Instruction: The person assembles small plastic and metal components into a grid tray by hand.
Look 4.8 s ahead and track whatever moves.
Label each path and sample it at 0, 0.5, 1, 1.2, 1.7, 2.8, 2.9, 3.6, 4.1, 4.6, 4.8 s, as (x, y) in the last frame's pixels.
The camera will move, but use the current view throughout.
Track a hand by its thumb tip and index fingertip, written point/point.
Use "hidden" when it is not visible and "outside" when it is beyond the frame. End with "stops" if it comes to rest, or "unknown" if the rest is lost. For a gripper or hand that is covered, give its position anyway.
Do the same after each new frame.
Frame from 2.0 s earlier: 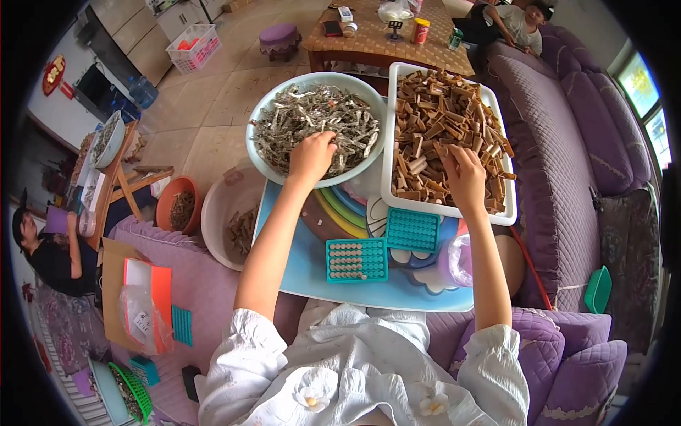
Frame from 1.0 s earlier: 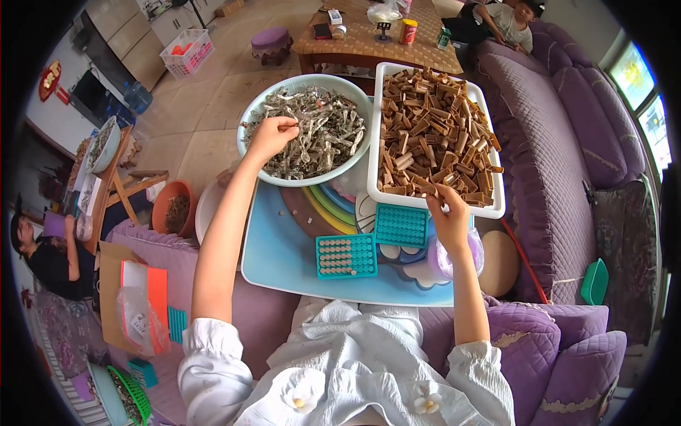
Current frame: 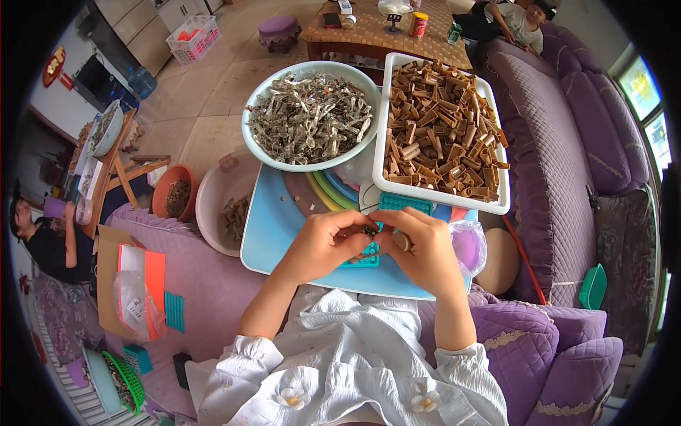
brown plastic half shell: (402, 242) (401, 240) (407, 234) (407, 236) (394, 259) (416, 254) (420, 254) (393, 278) (373, 294) (370, 283) (364, 286)
clear strip with metal contacts: (369, 232) (368, 251) (370, 251) (369, 256) (363, 280) (374, 271) (376, 270) (383, 260) (342, 283) (343, 270) (343, 270)
clear strip with metal contacts: hidden hidden hidden hidden hidden (336, 240) (312, 225) (291, 230) stops
left hand: (367, 238)/(373, 228) (363, 243)/(353, 234) (359, 250)/(354, 248) (358, 252)/(353, 248) (362, 263)/(355, 248) (340, 244)/(329, 236) (318, 226)/(311, 223) (337, 256)/(331, 235) (339, 290)/(333, 278) (345, 285)/(328, 260) (353, 281)/(336, 259)
right hand: (385, 239)/(378, 218) (371, 247)/(369, 237) (393, 228)/(384, 225) (395, 228)/(385, 227) (375, 256)/(370, 253) (402, 247)/(390, 238) (410, 245)/(398, 236) (371, 268)/(379, 267) (349, 281)/(353, 267) (349, 273)/(349, 261) (356, 271)/(353, 262)

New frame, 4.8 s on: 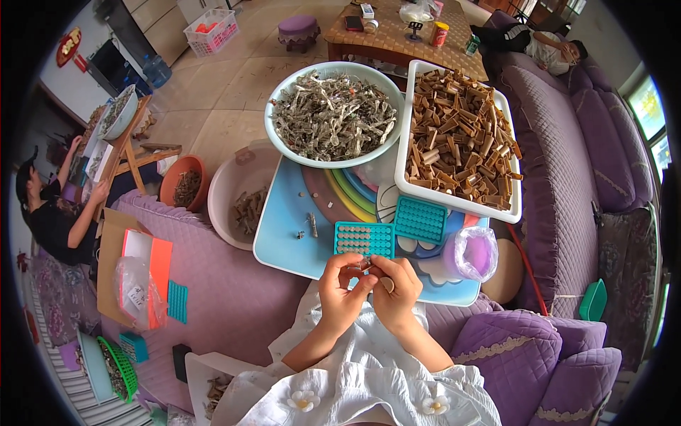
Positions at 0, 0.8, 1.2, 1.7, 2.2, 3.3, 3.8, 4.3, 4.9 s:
brown plastic half shell: (385, 283) (405, 237) (374, 242) (371, 248) (366, 252) (352, 258) (359, 257) (355, 274) (359, 282)
clear strip with metal contacts: (365, 266) (388, 265) (368, 257) (365, 273) (363, 261) (357, 265) hidden hidden hidden
left hand: (374, 277)/(359, 255) (377, 269)/(377, 263) (364, 257)/(360, 250) (360, 257)/(355, 248) (358, 257)/(352, 251) (343, 256)/(354, 244) (362, 264)/(364, 246) (359, 280)/(357, 266) (363, 289)/(361, 275)
right hand: (376, 269)/(377, 258) (413, 231)/(409, 223) (377, 244)/(371, 237) (374, 255)/(368, 237) (373, 261)/(373, 239) (374, 264)/(381, 261) (369, 270)/(382, 250) (354, 281)/(355, 262) (357, 290)/(352, 272)

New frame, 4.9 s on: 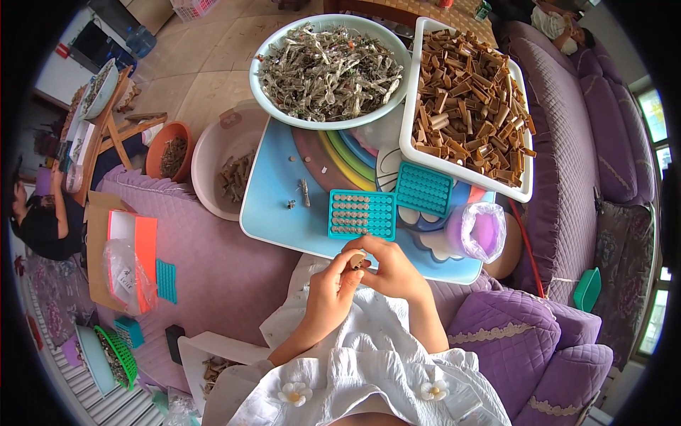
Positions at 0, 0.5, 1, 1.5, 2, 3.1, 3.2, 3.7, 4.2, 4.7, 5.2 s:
brown plastic half shell: (358, 262) (311, 235) (315, 238) (327, 245) (320, 247) (328, 254) (326, 254) (335, 255) (340, 258) (340, 254) (349, 247)
clear strip with metal contacts: hidden (333, 235) (334, 239) (335, 243) (337, 246) (344, 254) (344, 253) (351, 256) (355, 260) (358, 263) (359, 253)
left hand: (362, 270)/(360, 253) (309, 234)/(307, 216) (311, 235)/(312, 218) (324, 240)/(326, 223) (317, 238)/(324, 228) (325, 247)/(332, 238) (323, 246)/(332, 237) (336, 248)/(340, 237) (342, 252)/(345, 239) (346, 256)/(349, 243) (354, 247)/(357, 235)
right hand: (355, 271)/(349, 251) (374, 198)/(372, 190) (371, 203)/(371, 199) (337, 241)/(332, 235) (368, 197)/(365, 189) (362, 231)/(356, 220) (372, 212)/(369, 203) (372, 218)/(372, 213) (349, 252)/(348, 247) (350, 251)/(348, 227) (361, 243)/(356, 227)

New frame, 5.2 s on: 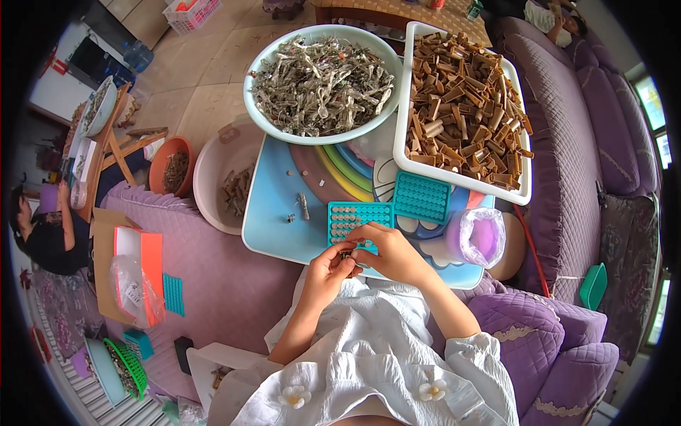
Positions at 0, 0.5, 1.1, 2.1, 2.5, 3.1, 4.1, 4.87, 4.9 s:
brown plastic half shell: (347, 259) (338, 259) (329, 250) (332, 261) (338, 263) (349, 260) (346, 270) (295, 253) (298, 254)
clear strip with metal contacts: (357, 264) (357, 255) hidden hidden (350, 245) (372, 247) (383, 259) (327, 251) (329, 256)
brown plastic half shell: hidden hidden (466, 114) (350, 259) (349, 263) (357, 265) (352, 273) (298, 254) (301, 256)
left hand: (352, 259)/(355, 246) (341, 256)/(341, 241) (317, 245)/(325, 230) (331, 270)/(328, 245) (341, 270)/(339, 248) (351, 264)/(361, 245) (324, 262)/(358, 263) (273, 247)/(304, 240) (273, 248)/(305, 245)
right hand: (358, 255)/(353, 240) (445, 112)/(438, 103) (471, 123)/(473, 111) (348, 274)/(351, 253) (346, 277)/(350, 257) (350, 278)/(360, 263) (346, 280)/(359, 279) (479, 247)/(476, 239) (485, 238)/(482, 233)

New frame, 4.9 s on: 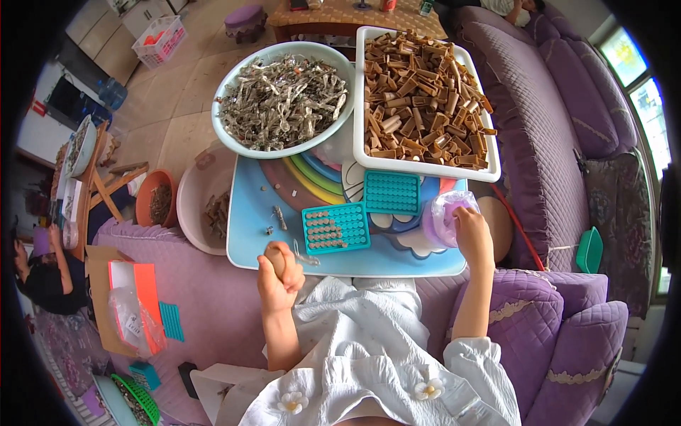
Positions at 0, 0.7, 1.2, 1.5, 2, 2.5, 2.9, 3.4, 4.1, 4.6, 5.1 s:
brown plastic half shell: (276, 260) (316, 275) (319, 276) (328, 281) (334, 278) (344, 273) (349, 269) (340, 266) (328, 262) (317, 253) (328, 258)
clear strip with metal contacts: (305, 258) (340, 272) (342, 274) (349, 282) (351, 280) hidden hidden hidden hidden hidden hidden
brown plastic half shell: (279, 261) (319, 277) (322, 278) (332, 283) (337, 280) (348, 276) (352, 270) (344, 268) (331, 264) (321, 254) (331, 258)
left hand: (252, 256)/(282, 250) (300, 265)/(331, 272) (303, 265)/(335, 273) (313, 269)/(345, 278) (321, 265)/(349, 274) (336, 272)/(359, 272) (350, 275)/(357, 264) (335, 268)/(344, 256) (315, 256)/(331, 248) (301, 247)/(320, 239) (313, 251)/(329, 241)
right hand: (460, 221)/(457, 217) (449, 216)/(447, 215) (467, 207)/(466, 205) (468, 207)/(468, 207) (472, 210)/(477, 213) (479, 203)/(475, 194) (456, 202)/(456, 200) (361, 272)/(364, 267) (389, 250)/(390, 246) (463, 214)/(462, 207) (470, 207)/(467, 198)

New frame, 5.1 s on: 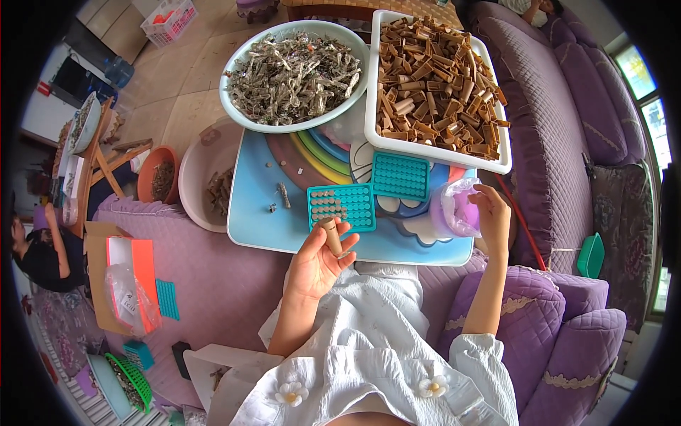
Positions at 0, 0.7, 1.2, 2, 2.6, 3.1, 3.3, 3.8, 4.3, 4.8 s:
brown plastic half shell: (332, 237) (332, 236) (333, 240) (337, 243) (342, 249) (347, 249) (350, 248) (353, 247) (364, 250) (328, 243)
clear strip with metal contacts: hidden hidden (352, 250) (353, 216) (357, 221) (354, 219) (356, 218) (350, 218) (359, 222) (334, 215)
brown plastic half shell: (335, 239) (337, 237) (336, 241) (340, 241) (345, 247) (350, 246) (353, 246) (356, 245) (367, 248) (330, 240)
left hand: (317, 230)/(335, 220) (338, 243)/(334, 224) (328, 241)/(328, 219) (337, 251)/(328, 235) (347, 254)/(339, 242) (349, 253)/(342, 241) (352, 251)/(347, 239) (353, 251)/(352, 240) (365, 254)/(362, 243) (333, 244)/(324, 233)
right hand: (479, 197)/(477, 188) (472, 212)/(467, 194) (474, 211)/(472, 191) (362, 249)/(366, 218) (362, 252)/(355, 236) (362, 250)/(357, 236) (365, 247)/(360, 236) (365, 248)/(359, 237) (375, 251)/(369, 241) (343, 240)/(333, 228)

